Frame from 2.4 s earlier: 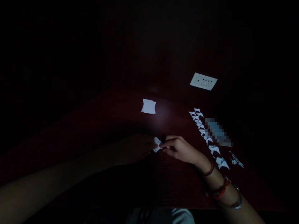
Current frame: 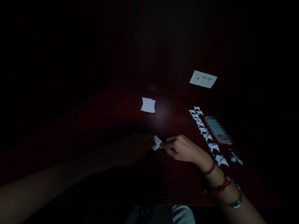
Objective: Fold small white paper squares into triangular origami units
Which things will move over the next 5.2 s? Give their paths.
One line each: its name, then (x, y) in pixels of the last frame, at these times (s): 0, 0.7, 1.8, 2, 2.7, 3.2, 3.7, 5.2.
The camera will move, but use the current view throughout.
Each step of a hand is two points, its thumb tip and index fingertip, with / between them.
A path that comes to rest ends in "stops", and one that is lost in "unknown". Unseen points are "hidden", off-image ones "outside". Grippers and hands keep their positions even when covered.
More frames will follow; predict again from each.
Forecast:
right hand: (167, 149)/(162, 151) (168, 151)/(164, 154) (165, 143)/(164, 146) (165, 142)/(164, 144) (165, 141)/(163, 143) (165, 141)/(164, 143) (164, 141)/(163, 143) (168, 148)/(160, 146)

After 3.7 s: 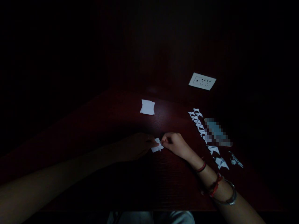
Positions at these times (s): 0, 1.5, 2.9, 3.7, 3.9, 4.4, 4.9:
left hand: (148, 148)/(158, 145) (145, 147)/(159, 146) (147, 143)/(160, 138) (154, 147)/(153, 132) (153, 147)/(152, 137) (154, 150)/(155, 139) (151, 153)/(157, 139)
right hand: (163, 142)/(162, 145) (167, 150)/(158, 147) (167, 147)/(161, 142) (162, 147)/(158, 137) (161, 146)/(158, 138) (161, 143)/(160, 142) (162, 154)/(161, 151)

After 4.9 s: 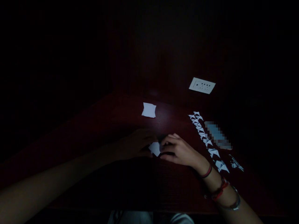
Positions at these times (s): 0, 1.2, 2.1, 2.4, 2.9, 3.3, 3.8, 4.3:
left hand: (152, 155)/(159, 141) (144, 149)/(156, 151) (144, 149)/(156, 149) (144, 151)/(156, 150) unknown
right hand: (163, 156)/(162, 153) (167, 152)/(162, 151) (163, 153)/(159, 151) (161, 149)/(159, 150) (161, 146)/(159, 148) (159, 144)/(158, 146) (165, 147)/(159, 148) (168, 150)/(157, 149)

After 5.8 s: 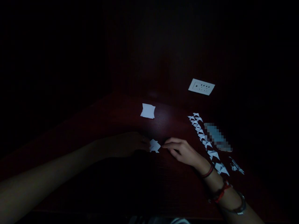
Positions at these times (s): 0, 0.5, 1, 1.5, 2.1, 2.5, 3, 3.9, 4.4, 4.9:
left hand: (137, 148)/(151, 152) (140, 149)/(153, 152) (138, 149)/(152, 151) (139, 149)/(153, 151) (138, 149)/(153, 151) (139, 149)/(153, 150) (140, 149)/(152, 152) (144, 152)/(154, 151) (141, 151)/(152, 152) (142, 150)/(152, 151)
right hand: (171, 150)/(161, 149) (163, 153)/(152, 151) (167, 152)/(155, 154) (166, 151)/(154, 153) (166, 151)/(156, 150) (164, 153)/(158, 153) (161, 156)/(155, 152) (162, 158)/(155, 151) (164, 155)/(159, 153) (163, 156)/(157, 153)

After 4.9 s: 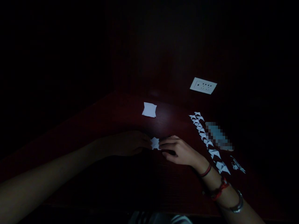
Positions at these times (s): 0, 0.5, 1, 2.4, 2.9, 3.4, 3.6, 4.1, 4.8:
left hand: (143, 148)/(153, 150) (145, 148)/(154, 147) (146, 145)/(155, 146) (145, 145)/(158, 145) (146, 144)/(157, 145) (144, 145)/(157, 147) (143, 145)/(157, 147) (145, 145)/(159, 149) (143, 148)/(158, 150)
right hand: (164, 155)/(158, 152) (164, 154)/(158, 150) (163, 152)/(157, 147) (162, 151)/(159, 147) (162, 150)/(160, 147) (162, 153)/(160, 148) (163, 153)/(160, 148) (160, 145)/(160, 146) (159, 144)/(159, 145)

